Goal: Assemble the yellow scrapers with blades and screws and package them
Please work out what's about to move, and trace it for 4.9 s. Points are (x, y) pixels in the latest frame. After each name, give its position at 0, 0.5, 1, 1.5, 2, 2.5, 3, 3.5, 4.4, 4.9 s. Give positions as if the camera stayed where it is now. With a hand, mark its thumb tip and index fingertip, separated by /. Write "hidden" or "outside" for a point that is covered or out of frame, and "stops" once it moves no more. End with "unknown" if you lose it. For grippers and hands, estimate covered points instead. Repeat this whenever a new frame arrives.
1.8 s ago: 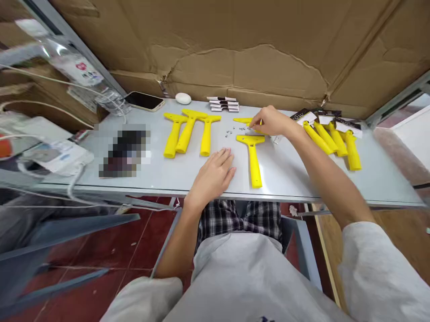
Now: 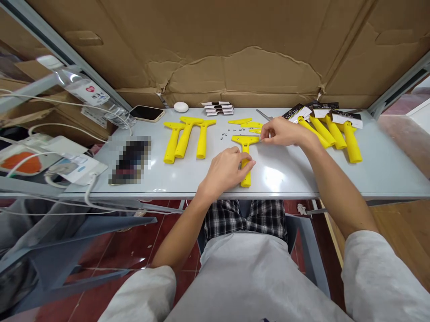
yellow scraper handle: (246, 152) (246, 149) (249, 147) (242, 145) (237, 149) stops
left hand: (252, 161)/(251, 161) (247, 155)/(247, 140) (249, 148)/(248, 140) (243, 151)/(249, 137) (251, 146)/(245, 137) (252, 146)/(246, 136) (252, 144)/(245, 136) (253, 145)/(247, 136) (254, 146)/(248, 135) (250, 143)/(244, 135)
right hand: (266, 142)/(263, 143) (269, 141)/(268, 141) (269, 138)/(270, 139) (270, 131)/(272, 132) (262, 130)/(263, 132) (255, 130)/(262, 132) (264, 151)/(261, 152) (251, 131)/(254, 129) (250, 129)/(254, 128) (266, 115)/(273, 115)

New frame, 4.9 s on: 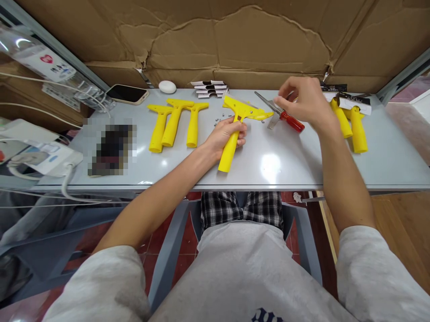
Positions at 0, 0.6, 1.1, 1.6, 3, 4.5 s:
red-handled screwdriver: (281, 113) (284, 89) (306, 72) (304, 72) (303, 76) (300, 76)
left hand: (248, 130)/(240, 121) (247, 126)/(237, 120) (244, 121)/(230, 116) (243, 121)/(231, 116) (246, 126)/(232, 119) (246, 125)/(231, 118)
right hand: (266, 97)/(274, 99) (292, 89)/(298, 85) (334, 45)/(347, 32) (335, 43)/(345, 35) outside/(322, 13) (323, 48)/(351, 7)

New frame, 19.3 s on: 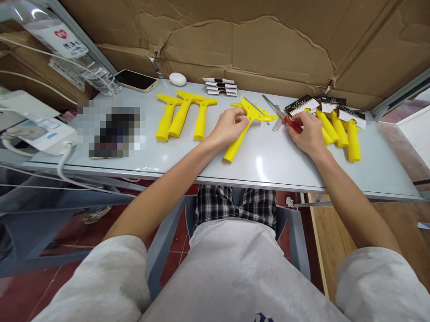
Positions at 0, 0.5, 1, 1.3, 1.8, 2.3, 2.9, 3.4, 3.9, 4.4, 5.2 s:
yellow scraper handle: (241, 133) (249, 143) (250, 142) (250, 142) (250, 142) (250, 142) (250, 142) (250, 142) (250, 142) (253, 132) (250, 146)
left hand: (249, 122)/(248, 118) (251, 132)/(253, 118) (237, 137)/(242, 134) (231, 148)/(237, 135) (234, 148)/(234, 135) (236, 147)/(232, 132) (234, 147)/(229, 132) (232, 143)/(232, 138) (232, 106)/(236, 101) (235, 104)/(243, 101) (238, 128)/(241, 121)
right hand: (290, 128)/(290, 120) (288, 127)/(288, 123) (269, 141)/(272, 123) (261, 151)/(262, 137) (259, 153)/(262, 137) (258, 149)/(265, 134) (258, 148)/(267, 134) (258, 148)/(265, 134) (239, 129)/(253, 119) (245, 114)/(251, 104) (260, 126)/(260, 125)

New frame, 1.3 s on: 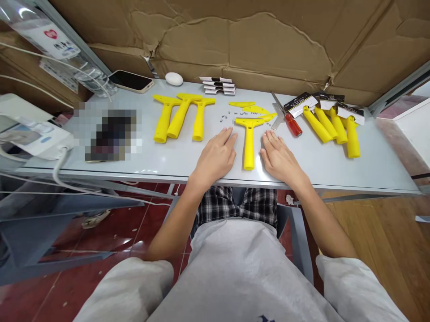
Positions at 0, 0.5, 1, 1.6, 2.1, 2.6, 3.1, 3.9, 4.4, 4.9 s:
yellow scraper handle: (249, 140) (249, 140) (249, 140) (249, 140) (249, 140) (250, 141) (252, 130) (249, 144) stops
thin metal blade: (277, 122) (277, 122) (277, 122) (277, 122) (277, 122) hidden hidden hidden (259, 122) (253, 122)
left hand: (231, 148)/(236, 134) (234, 147)/(234, 134) (236, 146)/(231, 132) (234, 146)/(228, 131) (232, 142)/(232, 137) (230, 105)/(235, 99) (234, 103)/(242, 99) (237, 127)/(240, 120) (237, 130)/(240, 122) (239, 129)/(242, 120)
right hand: (261, 150)/(261, 135) (259, 152)/(262, 136) (258, 147)/(265, 133) (258, 147)/(266, 132) (258, 147)/(264, 133) (238, 128)/(252, 118) (244, 113)/(249, 102) (260, 124)/(259, 124) (272, 122)/(273, 124) unknown

